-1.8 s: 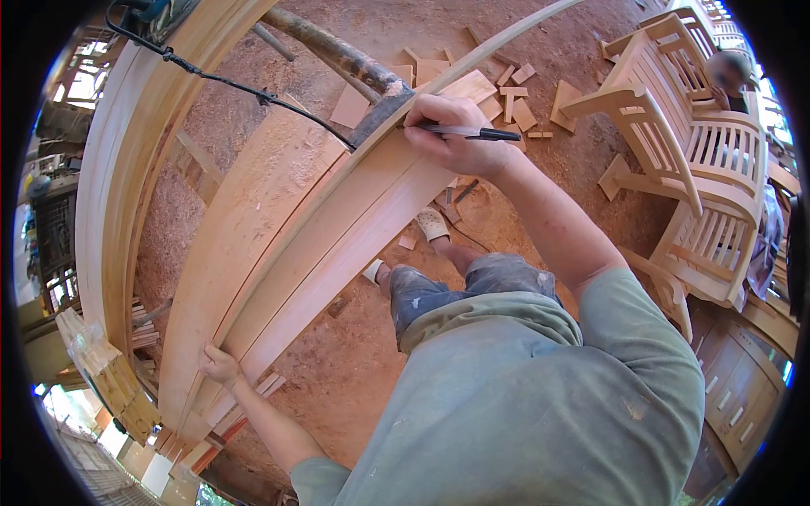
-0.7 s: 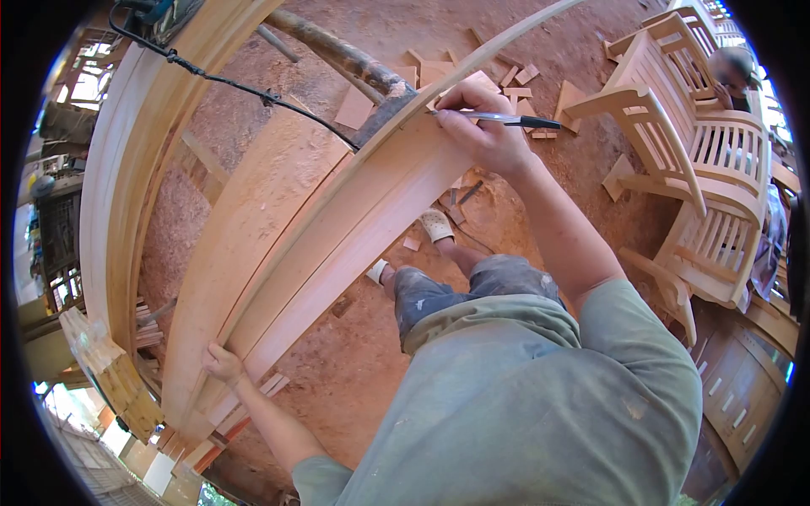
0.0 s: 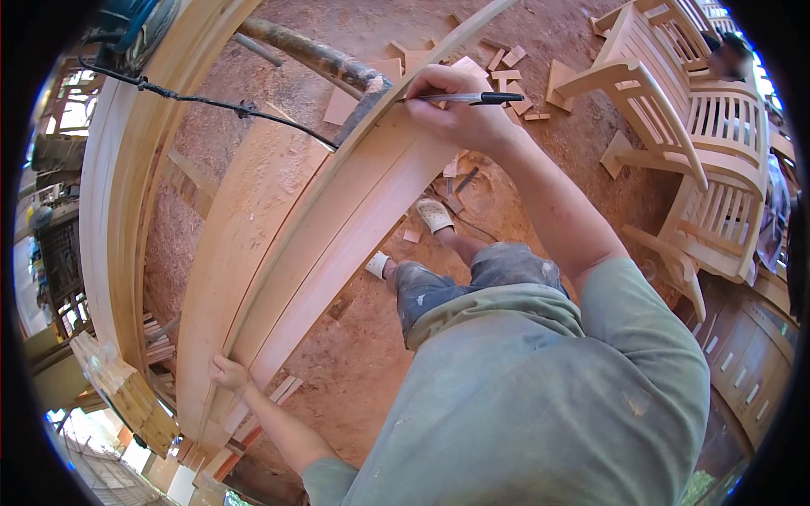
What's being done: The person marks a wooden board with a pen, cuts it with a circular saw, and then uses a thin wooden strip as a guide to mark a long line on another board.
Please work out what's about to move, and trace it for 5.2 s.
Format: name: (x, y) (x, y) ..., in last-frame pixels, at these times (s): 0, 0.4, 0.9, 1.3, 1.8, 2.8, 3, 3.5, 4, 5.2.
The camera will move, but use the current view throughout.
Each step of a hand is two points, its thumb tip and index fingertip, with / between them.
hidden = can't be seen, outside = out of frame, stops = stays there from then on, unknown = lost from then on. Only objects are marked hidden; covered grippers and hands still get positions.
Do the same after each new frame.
pen with black cap: (463, 97) (462, 97) (461, 98) (461, 98) (462, 98) (463, 96) (457, 115) (423, 233) (301, 287) (299, 286)
long thin wooden strip: (275, 253) (275, 253) (271, 252) (272, 252) (272, 251) (277, 251) (280, 246) (268, 270) (247, 304) (247, 304)
right hand: (416, 104)/(415, 98) (415, 104)/(415, 99) (415, 104)/(415, 99) (417, 104)/(417, 102) (417, 102)/(418, 100) (418, 102)/(418, 101) (421, 98)/(421, 92) (375, 231)/(362, 220) (274, 298)/(279, 289) (274, 291)/(279, 284)

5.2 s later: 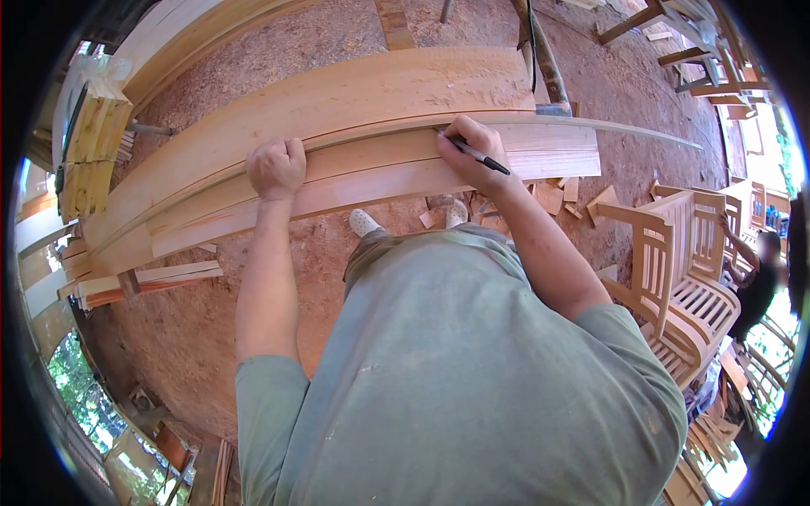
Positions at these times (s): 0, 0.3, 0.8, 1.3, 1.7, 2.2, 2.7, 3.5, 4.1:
pen with black cap: (473, 153) (474, 153) (476, 154) (470, 155) (449, 154) stops
right hand: (445, 139)/(454, 138) (445, 139)/(455, 138) (447, 140)/(456, 139) (447, 139)/(455, 139) (419, 143)/(426, 140) stops

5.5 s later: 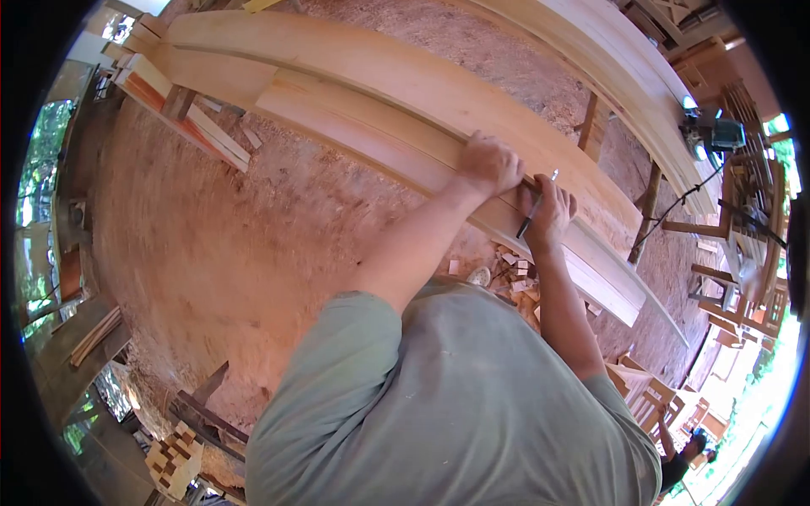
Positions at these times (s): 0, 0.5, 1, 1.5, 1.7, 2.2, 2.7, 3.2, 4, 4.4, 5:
pen with black cap: (537, 205) (537, 205) (530, 199) (532, 201) (533, 203) (538, 208) (537, 209) (467, 185) (464, 177) (463, 175) (507, 183)
long thin wooden strip: (516, 177) (521, 176) (516, 171) (486, 152) (484, 151) (468, 141) (469, 142) (456, 131) (450, 132) (450, 131) (461, 139)
left hand: (519, 160)/(505, 165) (521, 161)/(506, 167) (518, 155)/(503, 162) (454, 104)/(438, 107) (415, 114)/(399, 98) (411, 125)/(393, 111) (411, 124)/(391, 116) (407, 99)/(392, 109) stops
right hand: (525, 190)/(538, 178) (525, 187)/(537, 179) (523, 182)/(536, 179) (525, 186)/(537, 181) (525, 187)/(537, 182) (527, 188)/(538, 184) (530, 190)/(542, 182) (460, 156)/(463, 148) (453, 149)/(457, 150) (451, 149)/(456, 149) (496, 148)/(506, 143)

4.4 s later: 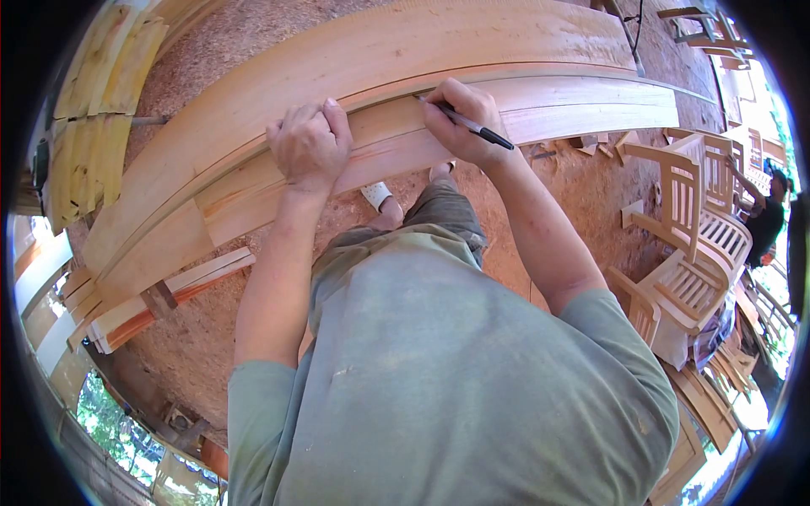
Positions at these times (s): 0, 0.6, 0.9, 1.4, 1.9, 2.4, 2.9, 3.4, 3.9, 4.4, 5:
pen with black cap: (466, 123) (514, 97) (493, 75) (496, 87) (478, 84) (475, 85) (476, 95) stops
long thin wooden strip: (408, 89) (425, 86) (437, 82) (465, 75) (459, 75) (452, 77) (447, 80) (434, 81) stops
left hand: (334, 102)/(330, 121) (333, 105)/(329, 120) (331, 106)/(327, 118) (322, 108)/(317, 120) (312, 108)/(306, 125) (327, 117)/(311, 128) (332, 130)/(310, 130) (319, 132)/(312, 127) (324, 130)/(312, 125) stops
right hand: (430, 107)/(435, 103) (473, 70)/(475, 55) (472, 93)/(478, 71) (477, 92)/(488, 78) (477, 93)/(487, 78) (481, 92)/(484, 77) stops

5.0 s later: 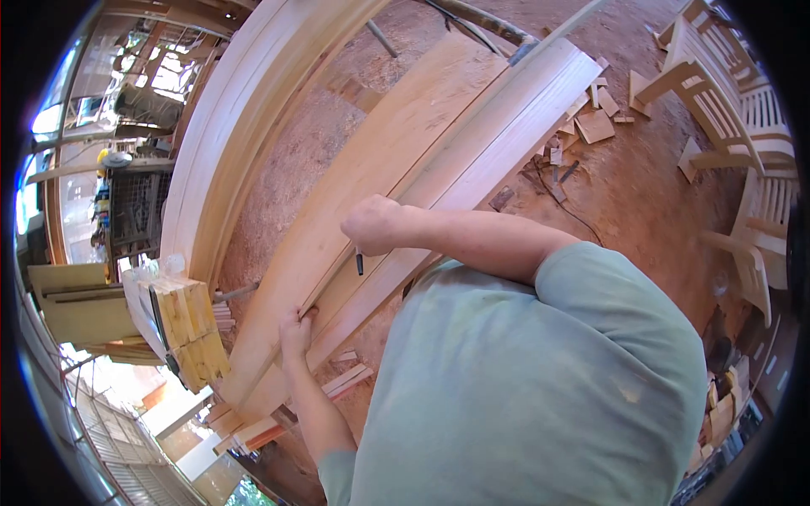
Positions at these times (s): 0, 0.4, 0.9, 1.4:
pen with black cap: (359, 258) (354, 256) (355, 257) (371, 236)

